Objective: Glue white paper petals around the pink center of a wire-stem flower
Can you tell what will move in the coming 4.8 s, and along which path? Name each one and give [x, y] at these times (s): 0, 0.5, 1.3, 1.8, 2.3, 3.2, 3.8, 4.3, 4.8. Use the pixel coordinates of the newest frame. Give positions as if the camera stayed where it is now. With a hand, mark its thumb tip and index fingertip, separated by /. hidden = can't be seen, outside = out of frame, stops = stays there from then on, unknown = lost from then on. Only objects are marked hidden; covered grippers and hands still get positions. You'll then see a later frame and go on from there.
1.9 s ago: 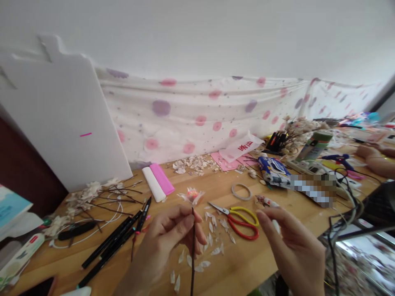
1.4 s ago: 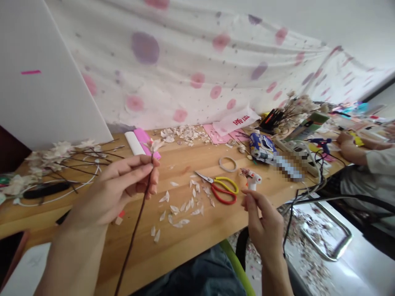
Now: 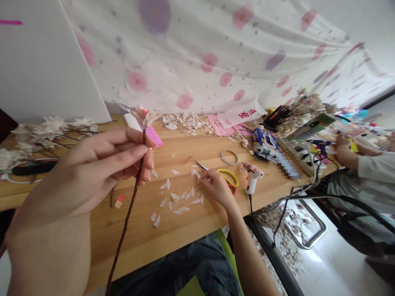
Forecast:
pink and white paper flower on a brown stem: [144, 150] [149, 150] hidden hidden [183, 151] [205, 166] [209, 169] [207, 167] [205, 169]
white paper petal: [197, 177] [214, 190] [214, 191] [215, 192] [218, 190] [220, 157] [221, 152] [218, 150] hidden
right hand: [198, 178]/[201, 181] [216, 185]/[218, 190] [221, 188]/[218, 189] [221, 191]/[216, 191] [223, 188]/[220, 189] [229, 158]/[234, 160] [229, 153]/[231, 155] [223, 153]/[229, 153] [232, 160]/[261, 149]

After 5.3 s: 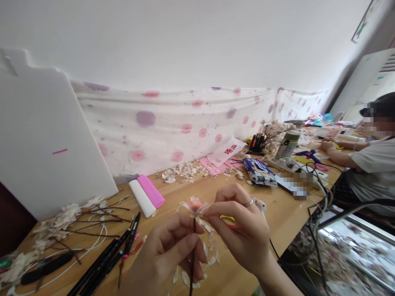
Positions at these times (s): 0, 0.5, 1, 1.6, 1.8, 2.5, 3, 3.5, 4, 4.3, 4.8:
pink and white paper flower on a brown stem: [195, 222] [196, 225] [199, 224] [203, 227] [204, 231] [207, 240] [208, 239] [204, 230] [208, 234] [208, 232] [211, 233]
left hand: [203, 229]/[202, 235] [202, 232]/[203, 235] [203, 233]/[207, 237] [203, 232]/[209, 243] [201, 234]/[208, 241] [196, 234]/[211, 238] [207, 236]/[208, 255] [207, 244]/[210, 254] [203, 248]/[208, 259] stops
right hand: [206, 207]/[204, 214] [203, 207]/[207, 202] [198, 220]/[214, 210] [202, 227]/[217, 214] [201, 227]/[217, 213] [203, 244]/[217, 218] [201, 250]/[212, 217] [204, 241]/[205, 224] [209, 244]/[204, 220] [208, 241]/[205, 220] [205, 243]/[202, 222]

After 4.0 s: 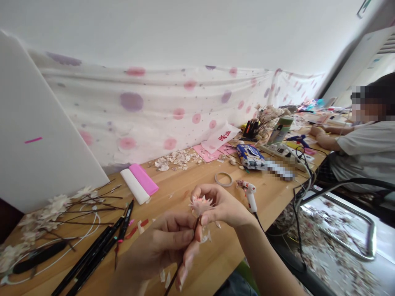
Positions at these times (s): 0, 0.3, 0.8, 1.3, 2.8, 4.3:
pink and white paper flower on a brown stem: [198, 219] [199, 217] [202, 218] [178, 198] [196, 210] [198, 213]
left hand: [193, 233]/[198, 242] [193, 231]/[199, 240] [193, 233]/[199, 241] [182, 198]/[184, 199] [202, 217]/[204, 220] [197, 220]/[203, 228]
right hand: [199, 229]/[196, 205] [198, 226]/[197, 205] [196, 228]/[194, 207] [197, 194]/[196, 195] [188, 206]/[213, 213] [197, 212]/[213, 214]

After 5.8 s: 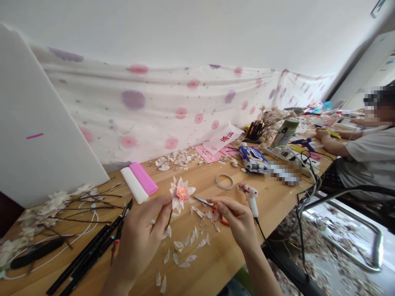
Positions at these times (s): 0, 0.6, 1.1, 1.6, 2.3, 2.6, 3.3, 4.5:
pink and white paper flower on a brown stem: [180, 199] [176, 204] [189, 196] [187, 197] [189, 194] [182, 192] [183, 195] [163, 200]
left hand: [167, 204]/[177, 203] [159, 202]/[174, 205] [167, 201]/[182, 198] [164, 203]/[181, 199] [167, 202]/[182, 199] [161, 200]/[176, 199] [165, 202]/[174, 200] [165, 206]/[169, 211]
right hand: [215, 202]/[208, 200] [213, 208]/[217, 213] [213, 206]/[221, 209] [207, 207]/[219, 207] unknown

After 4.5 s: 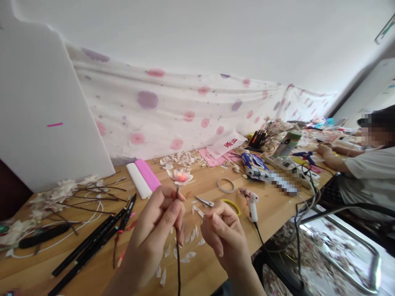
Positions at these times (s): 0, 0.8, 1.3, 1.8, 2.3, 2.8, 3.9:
pink and white paper flower on a brown stem: [178, 191] [181, 193] [177, 199] [190, 206] [197, 212] stops
white hot glue gun with red spots: [252, 203] [252, 203] [253, 208] [260, 228] [254, 234] [256, 231] [251, 237]
left hand: [181, 196]/[182, 202] [172, 194]/[181, 197] [164, 196]/[181, 197] [172, 201]/[189, 207] [205, 230]/[203, 227] [207, 230]/[201, 227] [208, 228]/[203, 224]
right hand: [212, 214]/[207, 220] [261, 210]/[272, 202] unknown

